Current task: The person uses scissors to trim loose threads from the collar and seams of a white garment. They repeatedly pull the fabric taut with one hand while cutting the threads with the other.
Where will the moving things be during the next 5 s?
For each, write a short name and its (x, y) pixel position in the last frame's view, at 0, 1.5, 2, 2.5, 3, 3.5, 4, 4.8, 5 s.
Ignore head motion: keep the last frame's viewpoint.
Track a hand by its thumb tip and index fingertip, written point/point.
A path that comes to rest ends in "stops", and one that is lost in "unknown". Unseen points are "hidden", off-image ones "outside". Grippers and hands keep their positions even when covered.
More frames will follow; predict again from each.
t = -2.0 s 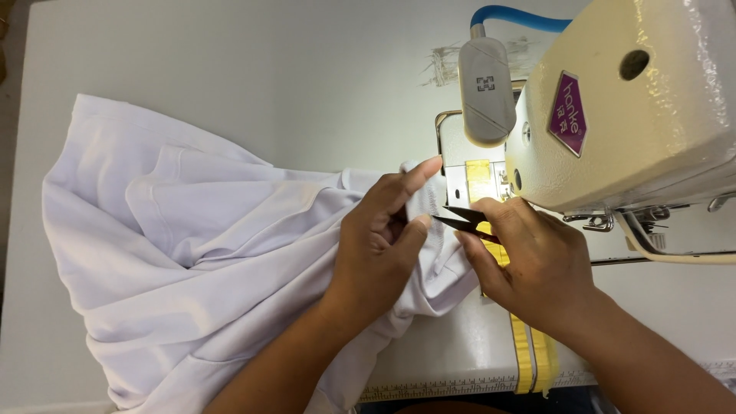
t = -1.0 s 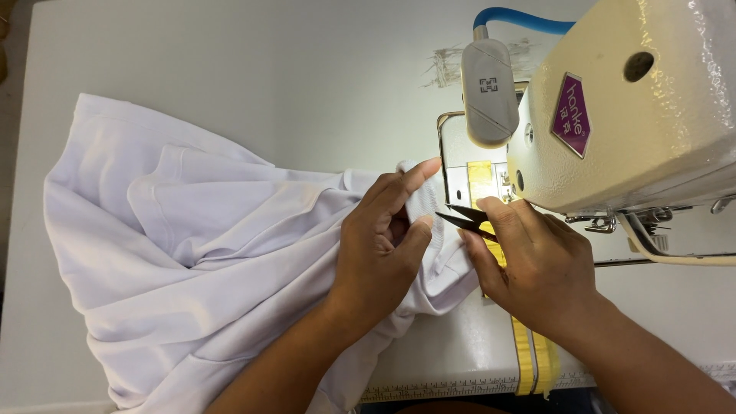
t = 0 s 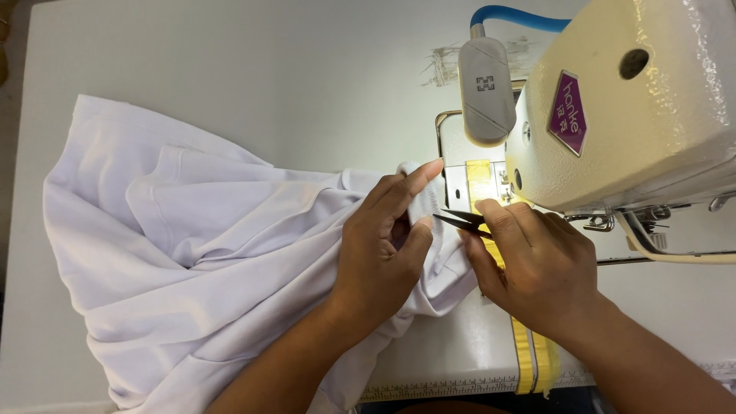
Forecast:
black thread snips: (476, 224) (477, 225) (477, 225) (479, 226) (497, 287) (504, 279) (516, 267) (478, 229) (487, 221)
left hand: (420, 224)/(438, 165) (420, 222)/(435, 168) (423, 221)/(437, 167) (423, 217)/(432, 162) (449, 236)/(459, 185) (448, 242)/(468, 191) (439, 228)/(448, 172) (428, 224)/(438, 165) (423, 221)/(431, 162)
right hand: (470, 229)/(483, 206) (469, 228)/(482, 205) (465, 232)/(480, 209) (468, 239)/(479, 212) (472, 242)/(467, 233) (487, 237)/(479, 237) (501, 237)/(484, 245) (469, 235)/(476, 238) (474, 231)/(484, 223)

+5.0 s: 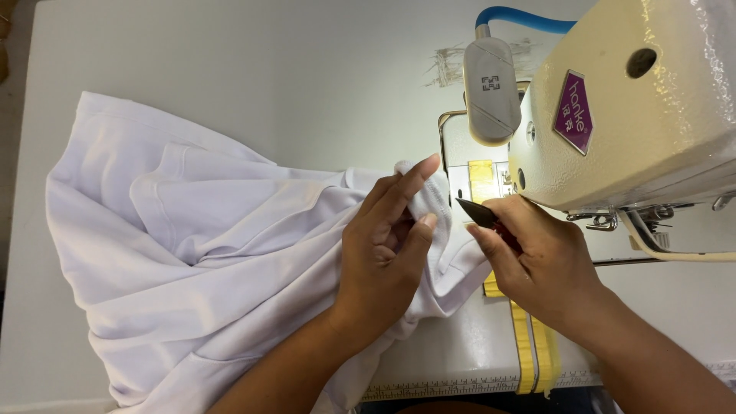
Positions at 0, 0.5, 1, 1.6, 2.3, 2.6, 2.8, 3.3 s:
white garment: (240, 261) (243, 265) (248, 277) (239, 282) (249, 247) (248, 238) stops
black thread snips: (489, 221) (486, 220) (513, 272) (491, 231) (486, 227) (486, 217) stops
left hand: (426, 220)/(434, 161) (431, 219)/(437, 164) (350, 181)/(367, 159) (312, 149)/(324, 189) (347, 120)/(352, 115) (340, 119)/(347, 114) (337, 123)/(345, 117) (340, 123)/(353, 118)
right hand: (476, 231)/(486, 223) (476, 226)/(482, 221) (475, 258)/(463, 258) (462, 217)/(467, 226) (461, 212)/(467, 209) (467, 203)/(470, 206) (466, 205)/(469, 207) (473, 207)/(470, 208)

